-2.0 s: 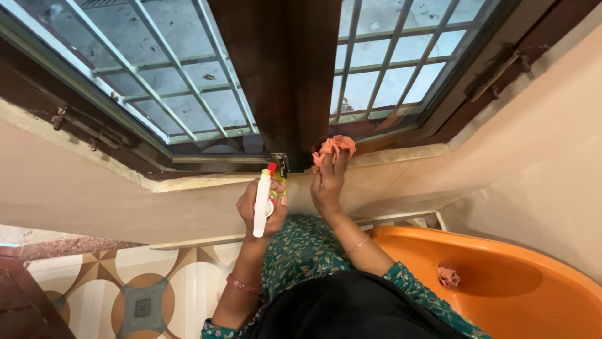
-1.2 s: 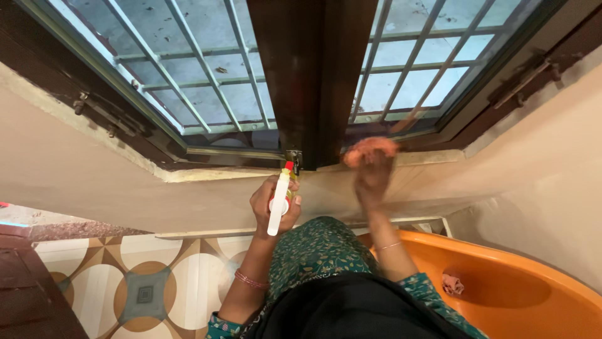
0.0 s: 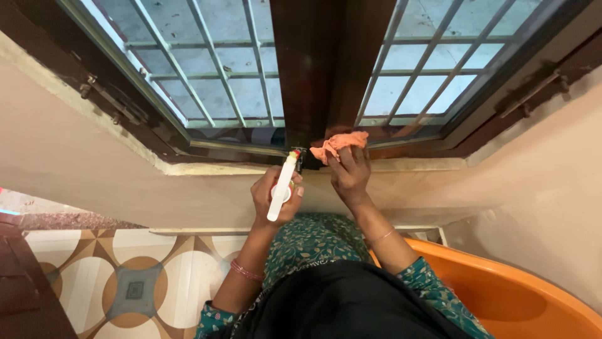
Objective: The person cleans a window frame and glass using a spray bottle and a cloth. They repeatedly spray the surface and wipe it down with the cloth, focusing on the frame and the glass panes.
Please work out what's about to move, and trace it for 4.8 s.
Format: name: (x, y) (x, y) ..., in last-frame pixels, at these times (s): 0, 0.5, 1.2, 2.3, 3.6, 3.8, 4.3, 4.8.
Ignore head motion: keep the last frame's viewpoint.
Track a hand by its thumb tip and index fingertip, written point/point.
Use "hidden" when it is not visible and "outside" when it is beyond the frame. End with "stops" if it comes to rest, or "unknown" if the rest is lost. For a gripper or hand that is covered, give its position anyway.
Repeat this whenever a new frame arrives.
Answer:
spray bottle of yellow cleaner with white and red trigger: (283, 189) (284, 196) (286, 195) (291, 196) (296, 187) (295, 186) (283, 188) (185, 194)
crumpled orange cleaning cloth: (340, 146) (360, 84) (517, 32) (401, 130) (570, 28) (483, 105) (373, 154) (348, 162)
left hand: (300, 186)/(291, 173) (301, 193)/(293, 182) (301, 191)/(292, 176) (307, 192)/(298, 179) (308, 184)/(299, 167) (307, 182)/(300, 172) (296, 185)/(290, 177) (200, 189)/(191, 173)
right hand: (333, 153)/(328, 145) (344, 96)/(345, 91) (489, 65)/(515, 25) (378, 135)/(410, 113) (536, 56)/(592, 19) (468, 115)/(491, 93) (370, 163)/(368, 147) (332, 178)/(347, 158)

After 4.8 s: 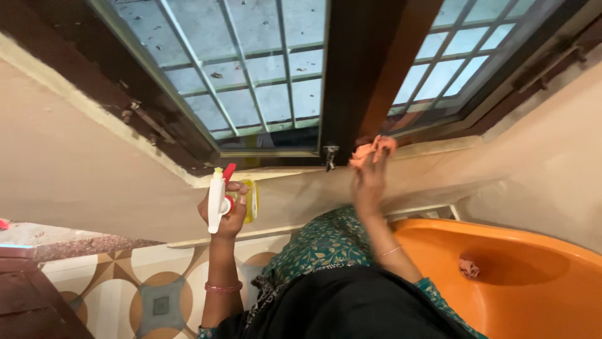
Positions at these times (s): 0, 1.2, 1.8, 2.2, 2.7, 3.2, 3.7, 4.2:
spray bottle of yellow cleaner with white and red trigger: (229, 202) (162, 206) (157, 217) (153, 215) (155, 216) (156, 217) (159, 217) (190, 214)
crumpled orange cleaning cloth: (373, 151) (224, 164) (267, 164) (248, 171) (132, 88) (173, 141) (205, 156) (297, 79)
left hand: (242, 195)/(231, 179) (179, 202)/(169, 190) (174, 211)/(165, 201) (169, 209)/(161, 198) (170, 208)/(160, 198) (173, 210)/(160, 199) (176, 209)/(163, 199) (204, 211)/(194, 200)
right hand: (359, 168)/(374, 146) (225, 185)/(212, 174) (250, 175)/(243, 173) (241, 183)/(234, 180) (133, 120)/(139, 121) (166, 161)/(163, 159) (203, 175)/(187, 166) (279, 99)/(284, 74)

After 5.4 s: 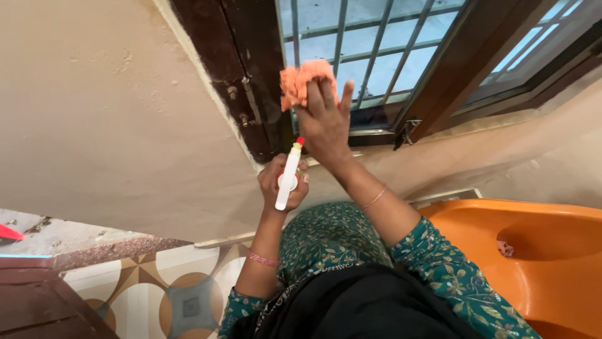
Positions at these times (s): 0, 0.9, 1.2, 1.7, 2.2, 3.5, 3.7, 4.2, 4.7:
spray bottle of yellow cleaner with white and red trigger: (289, 178) (295, 175) (301, 176) (295, 174) (299, 173) (303, 195) (303, 195) (286, 198) (297, 197)
crumpled orange cleaning cloth: (308, 85) (338, 137) (370, 140) (382, 141) (428, 70) (365, 131) (310, 138) (331, 140) (268, 62)
left hand: (306, 173)/(297, 164) (312, 170)/(299, 161) (315, 174)/(305, 163) (310, 172)/(298, 163) (314, 171)/(301, 161) (319, 190)/(309, 180) (320, 194)/(308, 182) (302, 192)/(294, 181) (313, 198)/(300, 186)
right hand: (300, 107)/(298, 101) (335, 150)/(323, 140) (368, 156)/(365, 136) (376, 158)/(372, 137) (413, 85)/(430, 56) (353, 142)/(361, 128) (318, 156)/(311, 144) (328, 149)/(324, 140) (269, 80)/(268, 72)

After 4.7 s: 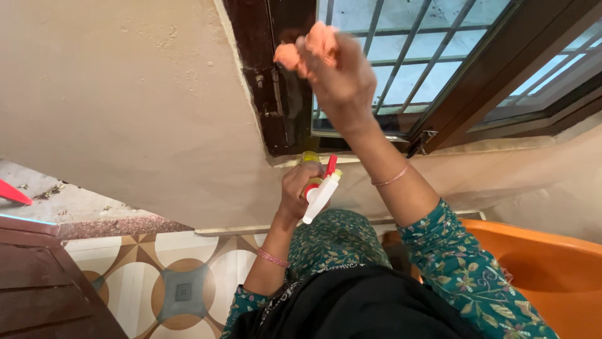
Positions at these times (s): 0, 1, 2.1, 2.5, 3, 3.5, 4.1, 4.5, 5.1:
spray bottle of yellow cleaner with white and red trigger: (315, 186) (317, 191) (449, 175) (484, 136) (486, 133) (480, 138) stops
crumpled orange cleaning cloth: (310, 51) (329, 126) (534, 96) (577, 65) (514, 103) (599, 83) outside (519, 94) (548, 102)
left hand: (330, 190)/(320, 176) (334, 190)/(323, 178) (470, 174)/(467, 161) (502, 138)/(499, 127) (497, 138)/(494, 113) (493, 142)/(490, 121) (492, 144)/(493, 124) (488, 144)/(486, 128) (492, 143)/(489, 128)
right hand: (308, 68)/(309, 60) (332, 145)/(326, 137) (509, 102)/(540, 86) (578, 60)/(592, 42) (484, 115)/(503, 96) (557, 85)/outside (593, 60)/outside (484, 109)/(511, 83) (516, 104)/(556, 82)

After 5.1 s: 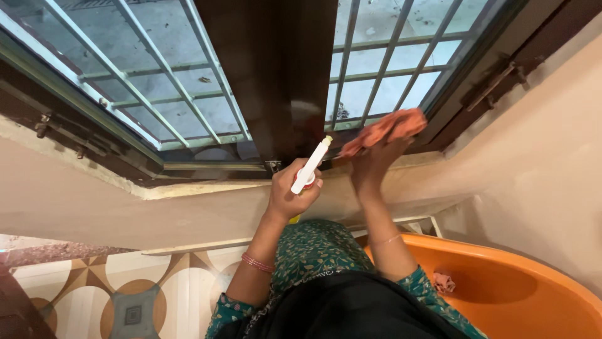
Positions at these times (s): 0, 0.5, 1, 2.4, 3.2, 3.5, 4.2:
crumpled orange cleaning cloth: (388, 132) (496, 54) (410, 146) (359, 140) (350, 133) (371, 92) (430, 64)
left hand: (320, 181)/(316, 165) (320, 184)/(318, 168) (320, 181)/(318, 164) (317, 182)/(314, 165) (317, 183)/(312, 177) stops
right hand: (361, 133)/(389, 112) (419, 73)/(467, 45) (397, 142)/(426, 130) (360, 135)/(358, 141) (344, 127)/(346, 136) (336, 109)/(356, 96) (401, 67)/(415, 51)

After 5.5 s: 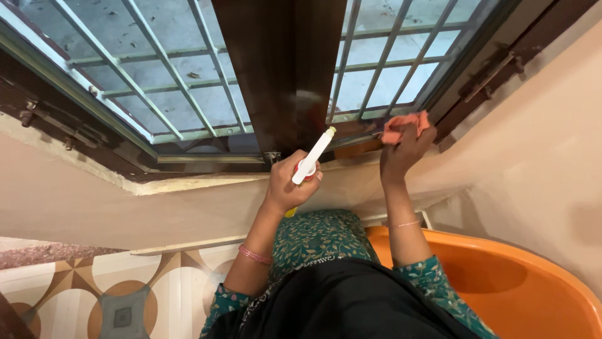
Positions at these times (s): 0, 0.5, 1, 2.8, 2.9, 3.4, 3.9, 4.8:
crumpled orange cleaning cloth: (404, 127) (450, 71) (380, 106) (385, 90) (413, 58) (360, 138) (448, 72) (489, 58)
right hand: (418, 125)/(421, 119) (442, 59)/(468, 50) (368, 112)/(380, 110) (353, 101)/(383, 88) (371, 69)/(418, 44) (354, 138)/(360, 133) (428, 65)/(454, 55) (427, 80)/(466, 59)

